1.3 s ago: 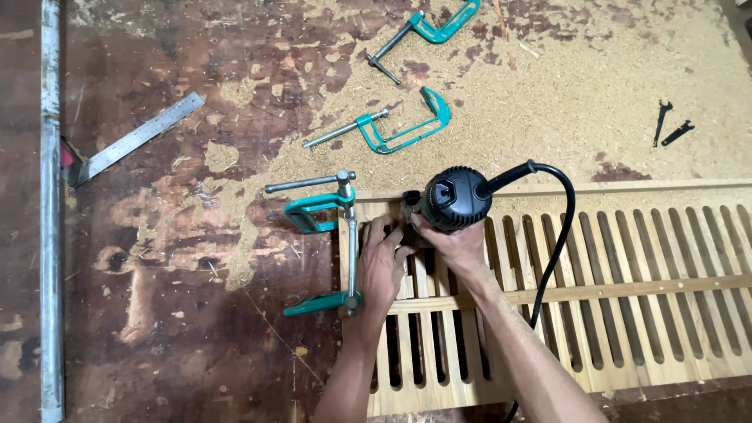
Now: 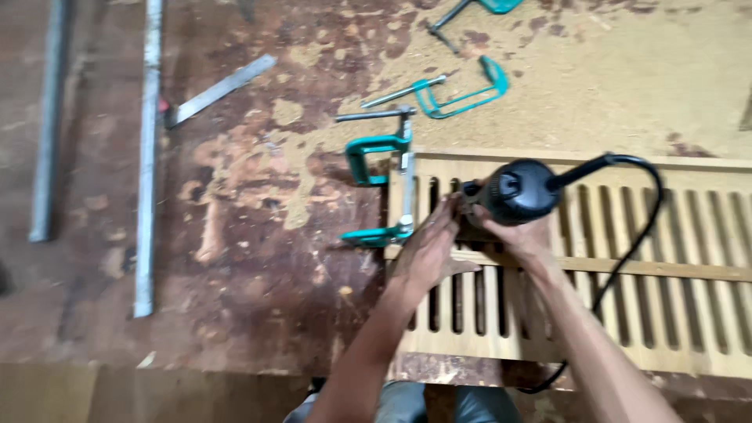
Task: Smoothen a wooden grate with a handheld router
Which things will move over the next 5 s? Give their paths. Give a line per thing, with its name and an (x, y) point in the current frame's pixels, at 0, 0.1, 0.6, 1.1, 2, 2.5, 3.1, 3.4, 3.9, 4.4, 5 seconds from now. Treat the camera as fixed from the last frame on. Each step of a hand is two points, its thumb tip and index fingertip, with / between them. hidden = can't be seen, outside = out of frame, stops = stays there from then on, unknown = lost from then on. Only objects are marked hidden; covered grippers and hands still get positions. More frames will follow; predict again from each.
black and teal corded handheld router: (508, 197) (514, 199) (510, 207) (510, 202) (511, 177) (506, 165) (503, 147) (503, 143) (515, 143) (525, 145) (527, 146)
left hand: (479, 270)/(462, 214) (479, 269)/(463, 215) (480, 267)/(461, 228) (479, 269)/(462, 212) (481, 270)/(461, 203) (474, 229)/(461, 197) (472, 210)/(461, 191) (473, 204)/(462, 192) (489, 202)/(475, 194) (500, 204)/(485, 194) (496, 209)/(484, 193)
right hand: (467, 213)/(483, 188) (469, 214)/(487, 190) (477, 219)/(492, 189) (470, 212)/(485, 189) (472, 188)/(483, 173) (478, 166)/(486, 154) (475, 140)/(489, 138) (471, 134)/(484, 133) (485, 136)/(503, 132) (498, 139)/(513, 135) (497, 135)/(511, 132)

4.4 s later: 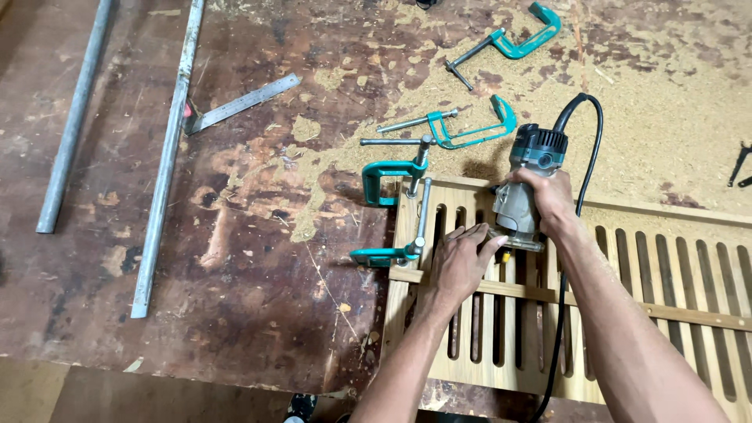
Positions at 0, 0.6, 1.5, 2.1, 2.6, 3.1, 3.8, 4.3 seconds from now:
black and teal corded handheld router: (529, 183) (530, 185) (538, 203) (538, 221) (533, 228) (536, 227) (535, 222) (533, 221)
left hand: (503, 237)/(488, 226) (499, 241)/(487, 224) (494, 259)/(487, 231) (493, 269)/(485, 238) (491, 272)/(482, 236) (489, 271)/(482, 236) (488, 262)/(482, 232) (491, 265)/(480, 222)
right hand: (503, 175)/(517, 173) (503, 172)/(516, 170) (506, 206)/(514, 199) (503, 227)/(517, 211) (501, 232)/(520, 213) (496, 228)/(511, 215) (494, 225)/(514, 207) (502, 230)/(522, 199)

